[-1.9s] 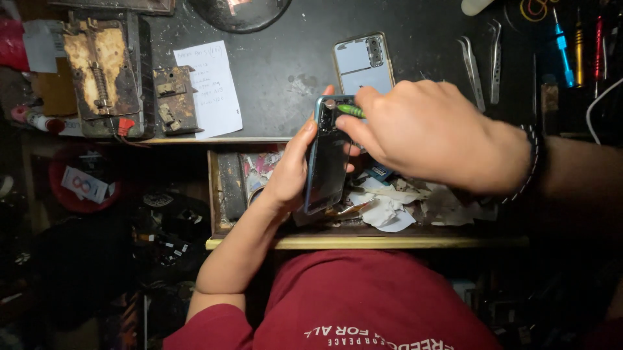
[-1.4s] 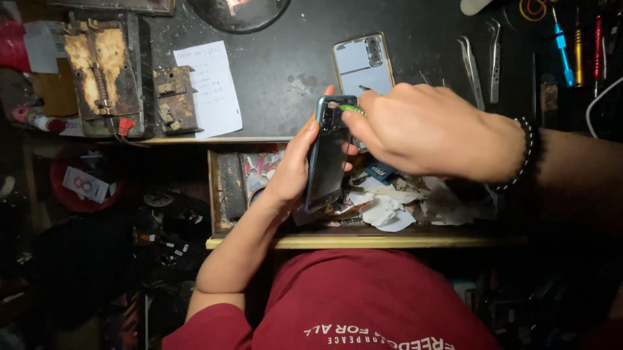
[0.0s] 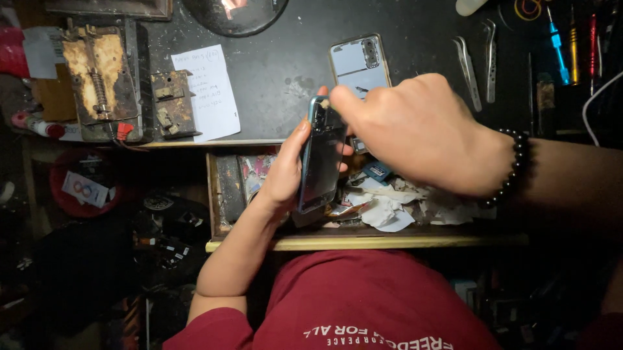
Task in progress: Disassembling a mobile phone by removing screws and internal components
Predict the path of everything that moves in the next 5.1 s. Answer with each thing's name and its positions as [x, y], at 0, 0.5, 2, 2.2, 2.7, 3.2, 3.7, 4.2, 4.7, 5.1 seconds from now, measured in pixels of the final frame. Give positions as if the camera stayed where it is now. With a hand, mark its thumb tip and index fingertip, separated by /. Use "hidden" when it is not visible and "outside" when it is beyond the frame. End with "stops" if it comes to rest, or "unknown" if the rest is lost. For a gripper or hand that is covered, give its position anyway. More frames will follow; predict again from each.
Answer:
opened blue smartphone body: [322, 156] [321, 154] [315, 144] [315, 144] [317, 146] stops
green precision screwdriver: [329, 104] [324, 103] [458, 79] [454, 72] [348, 97] [322, 125] [315, 127] [340, 140] [321, 130] [327, 130]
left hand: [306, 121]/[323, 93] [304, 121]/[320, 95] [285, 112]/[337, 109] [285, 112]/[336, 107] [288, 112]/[341, 109] [292, 116]/[339, 120] [295, 121]/[341, 118] [293, 124]/[340, 120] [296, 124]/[342, 145] [296, 122]/[342, 149]
right hand: [343, 131]/[346, 99] [351, 103]/[358, 104] [381, 104]/[389, 98] [376, 104]/[384, 101] [372, 114]/[347, 88] [334, 132]/[327, 117] [345, 135]/[323, 122] [350, 136]/[324, 119] [332, 150]/[346, 131] [326, 149]/[356, 131]

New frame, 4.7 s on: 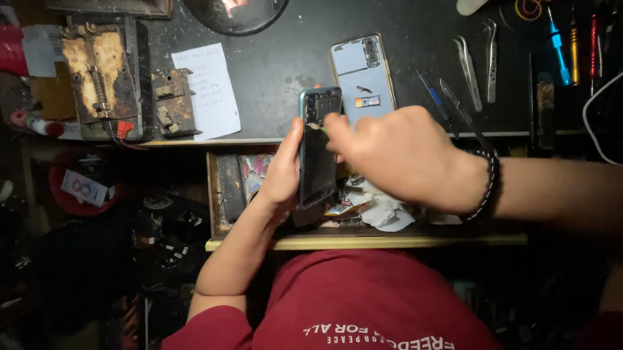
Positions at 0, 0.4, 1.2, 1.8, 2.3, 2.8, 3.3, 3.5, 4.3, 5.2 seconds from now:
opened blue smartphone body: [318, 148] [318, 148] [320, 148] [317, 148] [317, 147] [312, 142] [315, 140] [316, 140] [311, 133] [303, 57]
green precision screwdriver: [322, 128] [328, 128] [323, 126] [325, 125] [317, 122] [376, 98] [431, 79] [456, 70] [360, 100] [374, 118]
left hand: [297, 122]/[342, 143] [297, 120]/[343, 147] [298, 120]/[344, 148] [295, 120]/[344, 146] [294, 118]/[342, 144] [282, 108]/[337, 107] [282, 108]/[335, 104] [284, 108]/[339, 106] [281, 107]/[339, 105] [260, 38]/[330, 33]
right hand: [332, 148]/[347, 128] [327, 147]/[357, 129] [325, 134]/[362, 138] [326, 143]/[354, 125] [324, 135]/[352, 124] [389, 100]/[404, 96] [375, 101]/[392, 98] [376, 103]/[386, 100] [377, 119]/[363, 97] [385, 124]/[375, 110]

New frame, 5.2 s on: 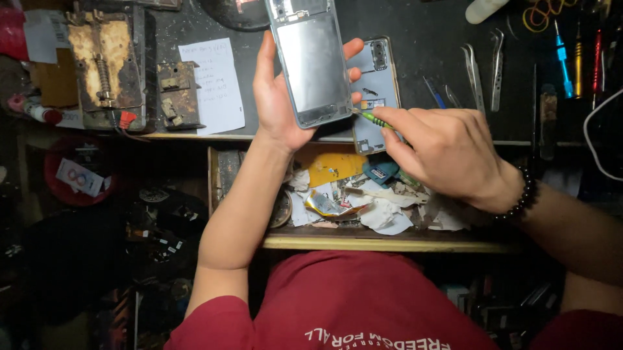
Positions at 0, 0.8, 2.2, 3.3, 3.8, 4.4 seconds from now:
opened blue smartphone body: [311, 56] [310, 63] [302, 68] [314, 67] stops
green precision screwdriver: [378, 121] [365, 114] [383, 111] [368, 110] stops
left hand: [269, 35]/[338, 33] [268, 63]/[351, 59] [304, 104]/[324, 44] [316, 103]/[335, 51] [307, 101]/[332, 48] [310, 100]/[337, 52]
right hand: [389, 127]/[379, 112] [369, 120]/[403, 140] [361, 109]/[378, 124] [368, 123]/[378, 109] [361, 121]/[385, 112] [375, 102]/[380, 140]

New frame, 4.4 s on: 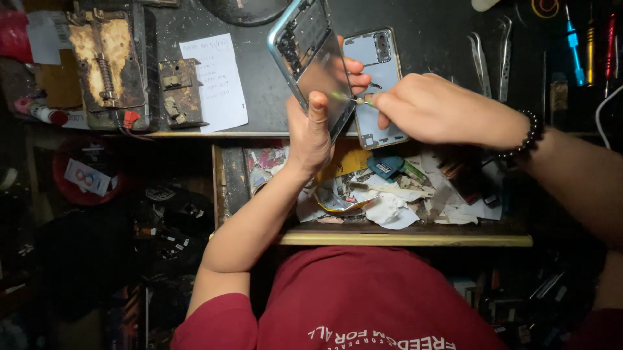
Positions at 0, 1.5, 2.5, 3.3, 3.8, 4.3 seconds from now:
opened blue smartphone body: [315, 64] [302, 62] [292, 61] [293, 61] [291, 60] [303, 63]
green precision screwdriver: [370, 104] [368, 99] [468, 77] [376, 112] [371, 112] [371, 107]
left hand: [315, 98]/[341, 47] [301, 86]/[323, 41] [268, 66]/[314, 33] [250, 48]/[320, 33] [253, 49]/[321, 30] [307, 95]/[328, 39]
right hand: [381, 97]/[386, 136] [364, 106]/[392, 106] [386, 98]/[400, 100] [392, 127]/[388, 112] [380, 118]/[382, 110] [376, 104]/[376, 134]

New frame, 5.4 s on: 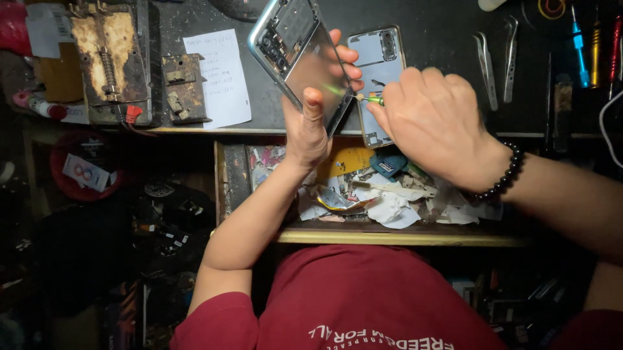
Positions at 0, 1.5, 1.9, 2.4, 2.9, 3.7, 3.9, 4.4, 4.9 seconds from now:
opened blue smartphone body: [306, 58] [295, 57] [295, 58] [292, 55] [294, 56] [303, 56] [303, 56] [317, 59] [322, 59]
green precision screwdriver: [376, 100] [378, 102] [381, 102] [391, 95] [481, 69] [363, 111] stops
left hand: [313, 97]/[335, 36] [256, 50]/[325, 26] [257, 51]/[328, 27] [255, 48]/[322, 25] [260, 46]/[325, 27] [263, 48]/[338, 30] [267, 51]/[339, 31] [312, 100]/[343, 35] [317, 114]/[346, 39]
right hand: [371, 108]/[404, 109] [385, 111]/[379, 96] [388, 110]/[383, 94] [405, 103]/[406, 95] [391, 97]/[403, 93] [374, 117]/[373, 108] [374, 118]/[381, 114] [368, 115]/[394, 141] [366, 114]/[375, 149]

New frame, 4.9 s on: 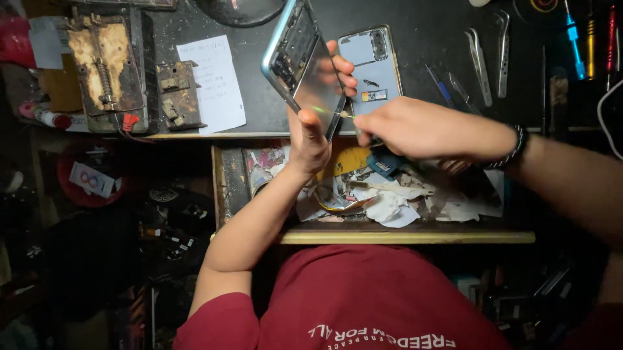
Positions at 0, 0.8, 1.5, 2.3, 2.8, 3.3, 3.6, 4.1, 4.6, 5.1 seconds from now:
green precision screwdriver: [354, 118] [370, 122] [358, 115] [354, 118] [353, 116] [356, 119] stops
right hand: [357, 119]/[368, 153] [379, 120]/[357, 107] [372, 119]/[368, 146] [378, 126]/[368, 114] [389, 116]/[371, 106] [358, 126]/[394, 138] [360, 121]/[400, 141] [356, 115]/[372, 153] [363, 111]/[375, 152] [369, 120]/[400, 137]

